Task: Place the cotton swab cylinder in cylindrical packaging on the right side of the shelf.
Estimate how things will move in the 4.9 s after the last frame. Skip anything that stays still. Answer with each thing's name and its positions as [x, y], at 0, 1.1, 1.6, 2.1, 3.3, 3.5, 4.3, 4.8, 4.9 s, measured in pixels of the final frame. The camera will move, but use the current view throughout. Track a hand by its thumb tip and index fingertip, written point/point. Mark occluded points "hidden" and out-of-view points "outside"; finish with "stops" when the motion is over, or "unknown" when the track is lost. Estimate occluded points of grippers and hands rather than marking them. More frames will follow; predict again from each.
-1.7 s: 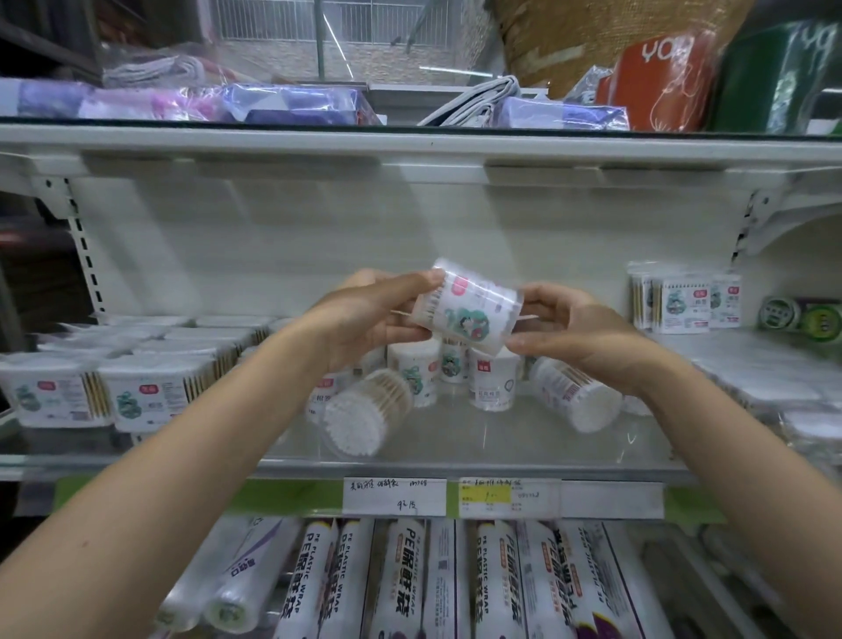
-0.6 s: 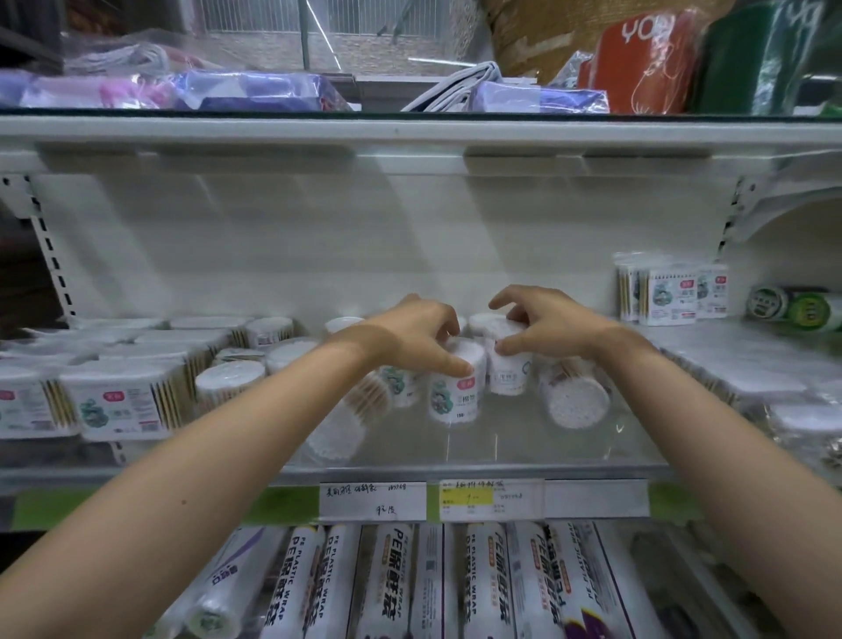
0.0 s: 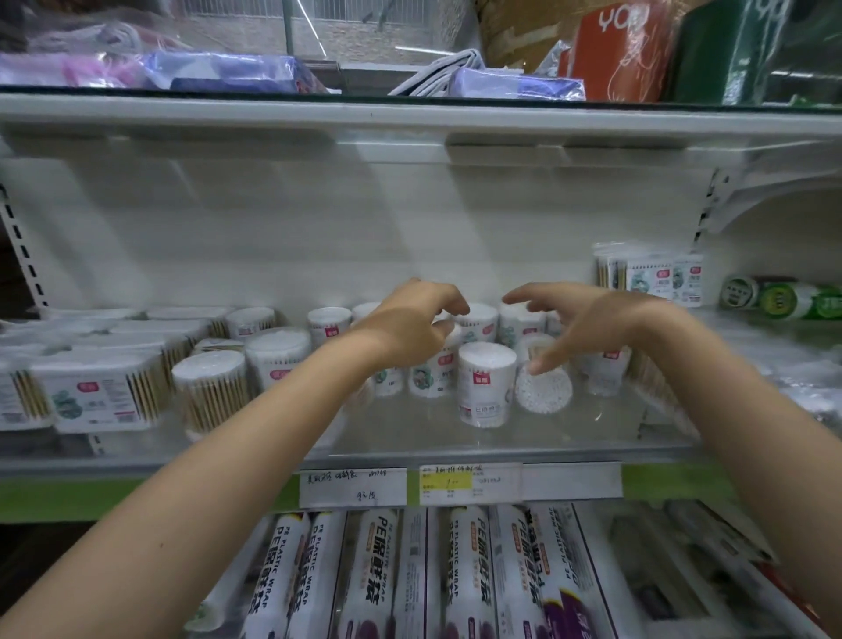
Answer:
cotton swab cylinder with green picture label: [434, 362] [517, 351] stops
cotton swab cylinder with green picture label: [542, 375] [552, 311] [546, 366] [537, 366] [537, 366] [537, 366] [537, 366] [566, 361] [571, 359]
white cotton swab cylinder with red and blue logos: [605, 366] [605, 366] [600, 366] [599, 332] [413, 398] stops
cotton swab cylinder with green label and visible wooden sticks: [329, 427] [329, 427] [329, 427] [329, 427] [323, 389] [311, 373] [340, 382] stops
left hand: [451, 314]/[466, 303] [552, 278]/[531, 276] [559, 352]/[526, 332] [576, 333]/[541, 274] [342, 407]/[304, 336] [350, 384]/[301, 308] [523, 312]/[509, 298] [542, 338]/[535, 329] [554, 336]/[543, 334]
right hand: [524, 372]/[499, 296] [586, 345]/[559, 280] [585, 359]/[575, 315] [575, 318]/[582, 269] [346, 373]/[329, 320] [336, 382]/[326, 353] [599, 350]/[582, 344] [573, 350]/[585, 312] [580, 347]/[588, 306]

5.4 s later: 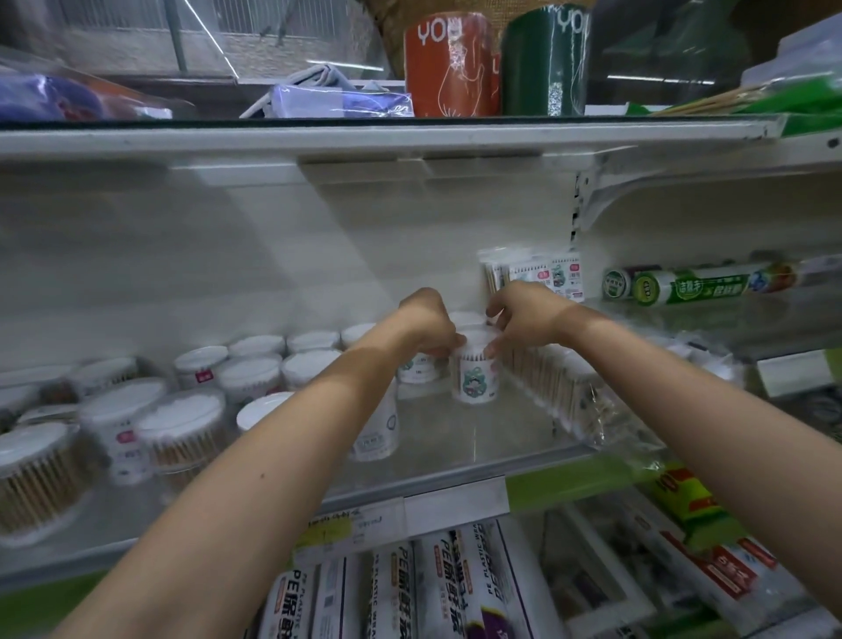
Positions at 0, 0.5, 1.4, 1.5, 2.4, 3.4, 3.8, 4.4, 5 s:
cotton swab cylinder with green picture label: [250, 382] [250, 382] [250, 382] [250, 382] [250, 382] [250, 382] [250, 382] [310, 378] [344, 388]
left hand: [470, 340]/[450, 340] [472, 336]/[453, 337] [261, 336]/[272, 350] [265, 333]/[283, 347] [395, 347]/[393, 337] [279, 320]/[273, 316] [226, 341]/[228, 354] [273, 350]/[290, 341] [314, 368]/[316, 369]
right hand: [477, 352]/[487, 310] [484, 349]/[491, 311] [340, 350]/[354, 341] [311, 372]/[330, 335] [414, 352]/[422, 303] [333, 337]/[339, 323] [269, 360]/[278, 329] [285, 386]/[306, 333] [322, 375]/[374, 354]

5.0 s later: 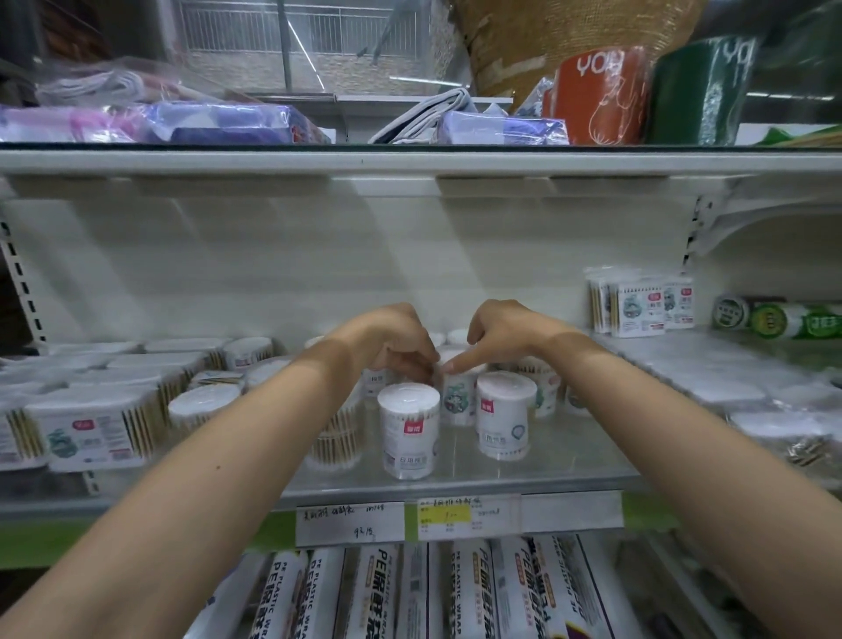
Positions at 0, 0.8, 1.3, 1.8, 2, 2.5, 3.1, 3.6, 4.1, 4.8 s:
cotton swab cylinder with green picture label: [457, 386] [481, 379] stops
cotton swab cylinder with green picture label: [276, 392] [276, 392] [276, 392] [276, 392] [276, 392] [247, 393] [295, 340] [391, 339] [414, 362] [422, 372]
left hand: [432, 364]/[429, 365] [457, 366]/[451, 364] [461, 352]/[450, 354] [354, 300]/[351, 299] [294, 323]/[295, 316] [268, 333]/[268, 339] [296, 315]/[304, 327] [370, 309]/[374, 320] [393, 349]/[397, 356] [393, 348]/[400, 352]
right hand: [442, 371]/[492, 357] [465, 366]/[498, 350] [505, 333]/[510, 317] [427, 331]/[430, 311] [377, 336]/[381, 316] [261, 381]/[266, 345] [291, 326]/[319, 302] [390, 333]/[390, 297] [418, 372]/[406, 330] [426, 369]/[423, 320]

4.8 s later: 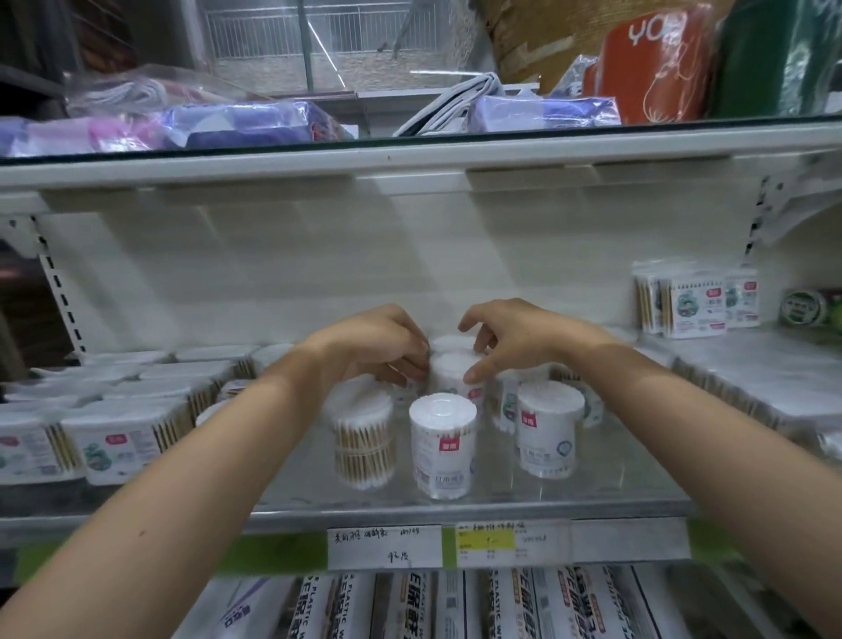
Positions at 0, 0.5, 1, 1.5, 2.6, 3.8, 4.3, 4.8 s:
cotton swab cylinder with green label and visible wooden sticks: [363, 435] [363, 435] [363, 435] [363, 435] [363, 435] [365, 421] [383, 410] [400, 395]
small white cotton swab cylinder with red logo: [351, 365] [351, 365] [351, 365] [344, 372] [332, 382] hidden hidden [323, 403]
left hand: [425, 356]/[432, 360] [283, 329]/[287, 322] [292, 308]/[292, 310] [329, 340]/[330, 346] [304, 361]/[323, 342] [330, 410]/[342, 372] [359, 388]/[353, 384] [384, 370]/[377, 377]
right hand: [460, 378]/[455, 324] [391, 333]/[382, 309] [346, 334]/[347, 311] [352, 358]/[353, 324] [340, 368]/[346, 333] [355, 413]/[353, 356] [384, 399]/[361, 355] [412, 385]/[377, 347]

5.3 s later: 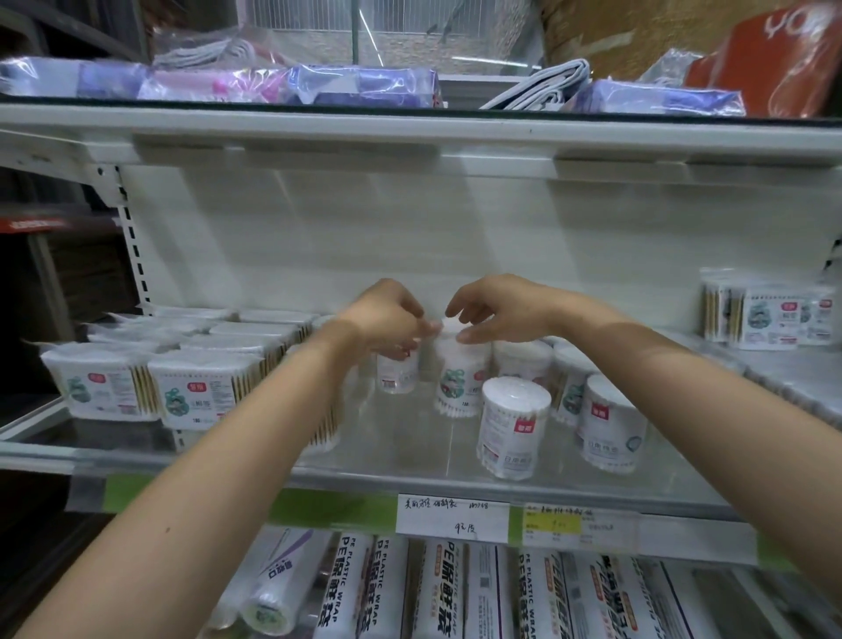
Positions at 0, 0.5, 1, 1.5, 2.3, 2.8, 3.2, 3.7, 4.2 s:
small cotton swab cylinder with white label and wooden sticks: [329, 336] [329, 336] [329, 336] [329, 336] [341, 298] [344, 268] [341, 283] [334, 315] [341, 337]
left hand: [443, 325]/[423, 320] [393, 320]/[378, 318] [386, 327]/[394, 323] [337, 317]/[331, 297] [356, 270]/[344, 279] [339, 267]/[348, 277] [325, 262]/[349, 257] [317, 304]/[334, 305] [330, 325]/[341, 323]
right hand: [454, 337]/[445, 312] [401, 328]/[397, 303] [393, 338]/[403, 306] [378, 298]/[372, 300] [403, 294]/[399, 277] [380, 290]/[367, 242] [349, 284]/[361, 270] [330, 314]/[365, 307] [345, 343]/[365, 315]

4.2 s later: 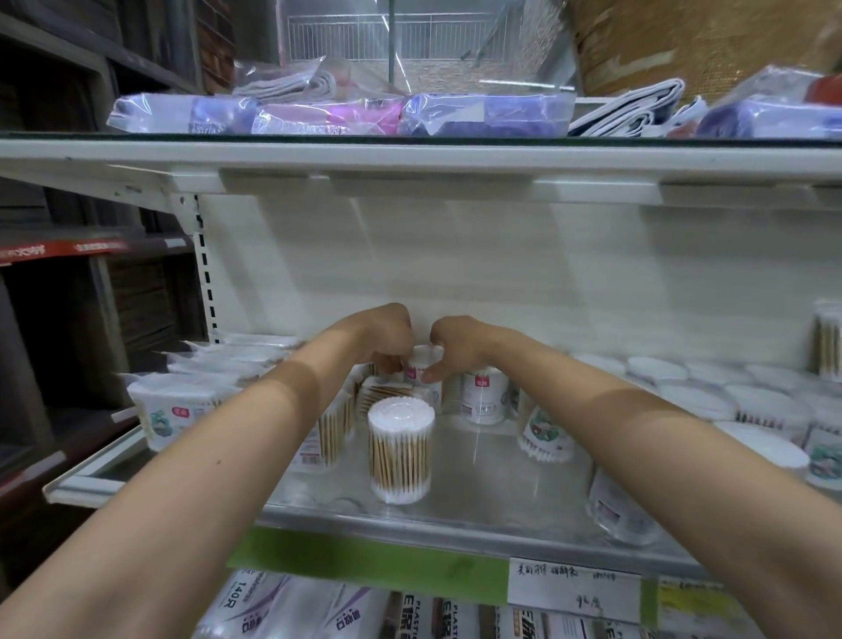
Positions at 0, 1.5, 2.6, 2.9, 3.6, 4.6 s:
small cotton swab cylinder with white label and wooden sticks: [422, 372] [429, 381] [441, 404] [441, 404] [441, 404] hidden
small cotton swab cylinder with white label and wooden sticks: [396, 395] [396, 395] [436, 345] [442, 349] [470, 368] [433, 383]
left hand: [403, 356]/[411, 353] [416, 334]/[402, 326] [442, 314]/[418, 337] [438, 333]/[420, 302] [468, 342]/[460, 307] [444, 384]/[423, 341]
right hand: [418, 375]/[434, 344] [412, 367]/[430, 355] [413, 347]/[448, 328] [459, 326]/[461, 303] [473, 358]/[469, 328] [440, 373]/[449, 373]

